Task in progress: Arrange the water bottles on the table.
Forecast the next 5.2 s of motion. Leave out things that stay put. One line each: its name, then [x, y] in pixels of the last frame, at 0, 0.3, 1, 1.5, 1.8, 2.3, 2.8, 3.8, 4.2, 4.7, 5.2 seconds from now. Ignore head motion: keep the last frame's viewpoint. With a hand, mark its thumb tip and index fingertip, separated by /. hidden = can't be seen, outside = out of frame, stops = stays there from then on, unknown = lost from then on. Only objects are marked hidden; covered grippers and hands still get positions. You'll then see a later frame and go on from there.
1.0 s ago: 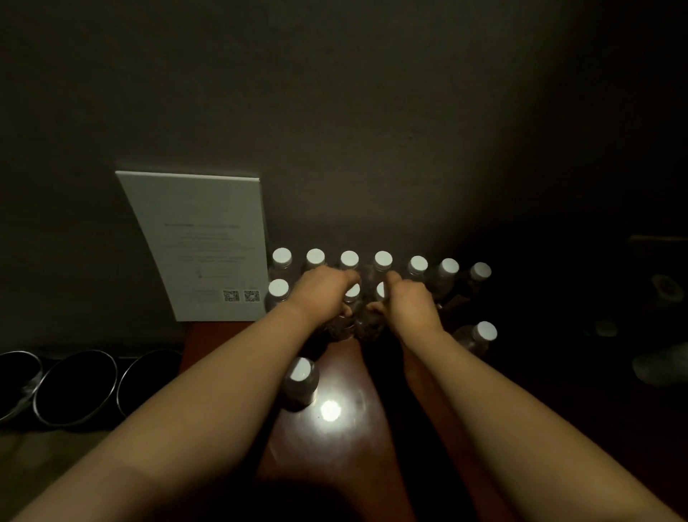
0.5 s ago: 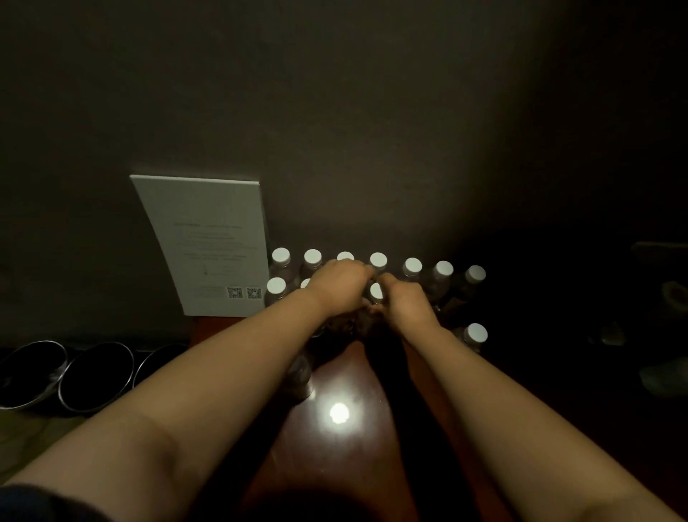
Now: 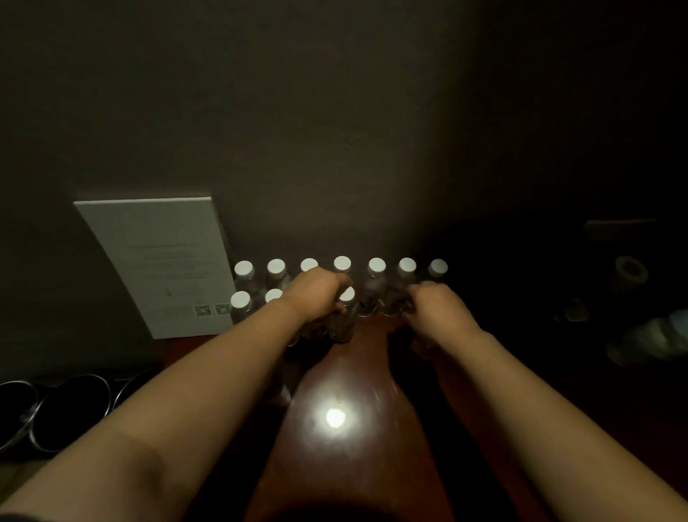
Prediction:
clear water bottle with white cap: [426, 337] [419, 339] [372, 315] [372, 310] [371, 313] [371, 312] [371, 312] [379, 316] [379, 315] [380, 316] [381, 322]
clear water bottle with white cap: [273, 390] [273, 390] [273, 390] [273, 390] [273, 390] [270, 392] [353, 378] [406, 324] [403, 317] stops
left hand: [345, 304]/[345, 287] [340, 303]/[345, 292] [343, 307]/[341, 292] [341, 309]/[341, 295] [341, 308]/[339, 297] [341, 309]/[338, 296] [341, 309]/[338, 297] [381, 309]/[373, 290] [382, 309]/[372, 290] [381, 308]/[375, 291] [388, 301]/[378, 277]
right hand: [402, 309]/[404, 299] [425, 334]/[422, 329] [373, 315]/[373, 293] [371, 308]/[379, 290] [368, 312]/[387, 284] [252, 405]/[266, 368] [342, 373]/[360, 358] [409, 323]/[412, 298] [408, 316]/[406, 289] [412, 313]/[405, 287] [412, 306]/[416, 276]

